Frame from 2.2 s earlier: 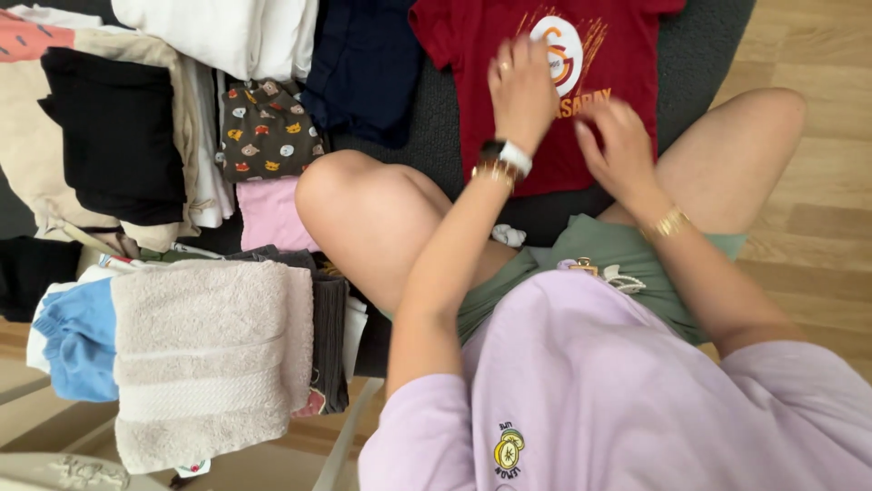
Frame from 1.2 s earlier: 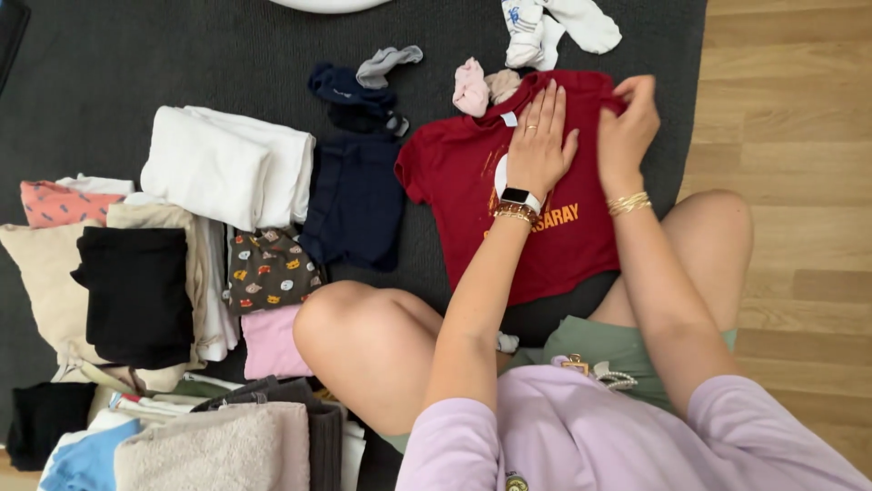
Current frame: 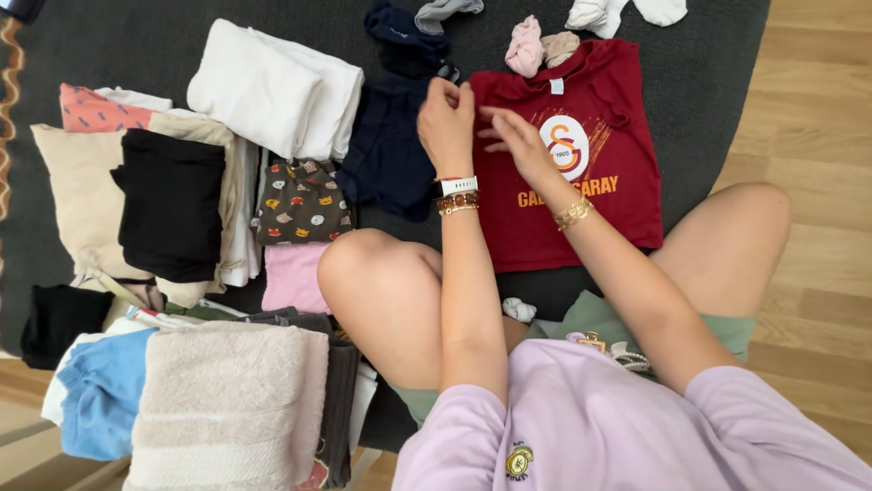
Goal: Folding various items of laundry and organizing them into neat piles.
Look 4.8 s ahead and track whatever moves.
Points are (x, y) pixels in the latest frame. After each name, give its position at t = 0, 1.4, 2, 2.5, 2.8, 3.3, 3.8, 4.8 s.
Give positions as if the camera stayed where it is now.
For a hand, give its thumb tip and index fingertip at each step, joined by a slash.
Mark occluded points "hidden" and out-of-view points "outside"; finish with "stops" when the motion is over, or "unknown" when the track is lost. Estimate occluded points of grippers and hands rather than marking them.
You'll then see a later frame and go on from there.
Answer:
beige rolled socks: (559, 48) (559, 48) (549, 45) (531, 23) stops
left hand: (466, 86)/(455, 94) (484, 92)/(471, 91) (526, 96)/(522, 88) (526, 99)/(525, 82) (486, 93)/(470, 79) (486, 100)/(478, 92) (496, 77)/(491, 76) (582, 170)/(566, 169)
right hand: (496, 120)/(482, 109) (510, 139)/(504, 122) (552, 68)/(568, 37) (532, 59)/(527, 49) (622, 56)/(627, 41) (616, 58)/(632, 48) (543, 111)/(543, 91) (635, 228)/(620, 206)

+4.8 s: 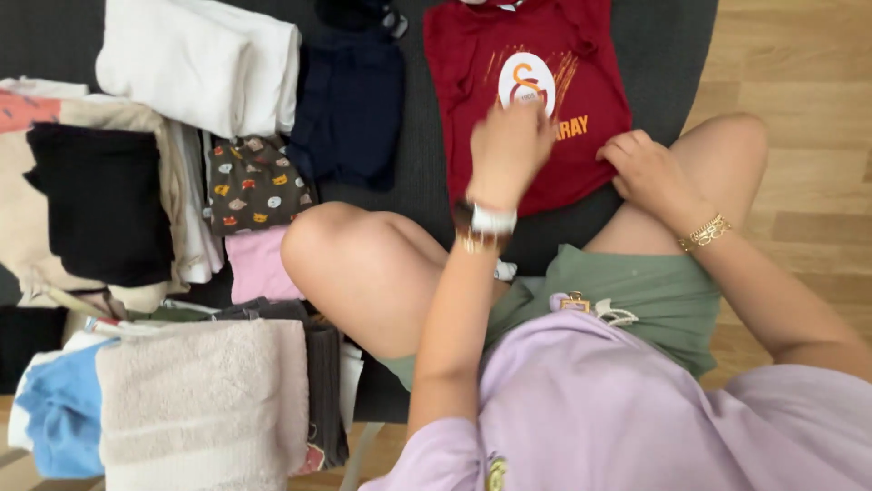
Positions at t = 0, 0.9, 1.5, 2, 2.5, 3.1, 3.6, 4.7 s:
red Galatasaray T-shirt: (529, 98) (548, 129) (549, 92) (536, 91) (534, 90) (532, 92) (514, 91) (532, 86)
left hand: (556, 127)/(539, 127) (469, 253)/(478, 239) (441, 94)/(435, 81) (427, 67)/(427, 79) (422, 64)/(428, 67) (418, 64)/(399, 64) (544, 75)/(528, 33) (517, 58)/(499, 20)
right hand: (618, 182)/(601, 161) (664, 210)/(648, 199) (650, 46)/(653, 28) (614, 28)/(631, 4) (631, 25)/(652, 5) (627, 16)/(633, 13) (588, 35)/(578, 30) (576, 62)/(591, 15)

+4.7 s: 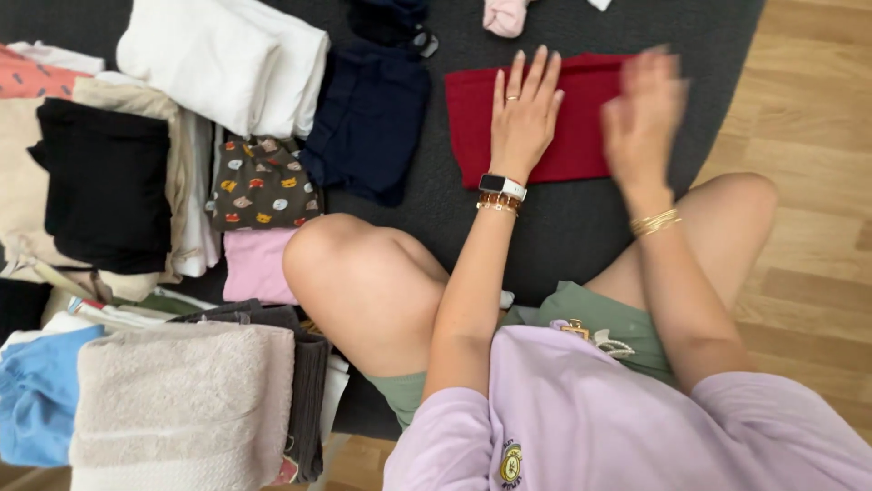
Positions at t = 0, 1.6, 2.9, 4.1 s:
red Galatasaray T-shirt: (561, 120) (709, 43) (610, 148) (508, 89)
right hand: (609, 105)/(631, 62) (777, 65)/(784, 43) (662, 126)/(675, 129) (498, 28)/(510, 10)

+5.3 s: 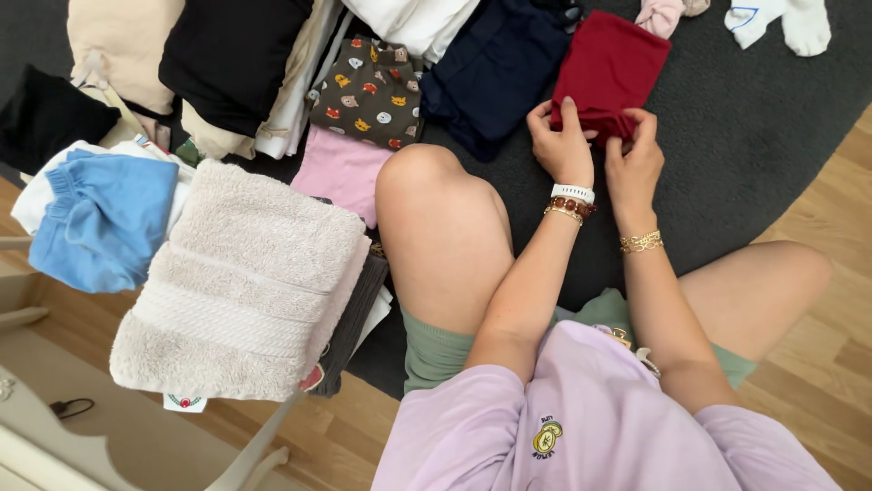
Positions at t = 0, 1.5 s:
left hand: (567, 96)/(556, 100) (618, 94)/(621, 70)
right hand: (613, 132)/(630, 112) (629, 100)/(636, 71)

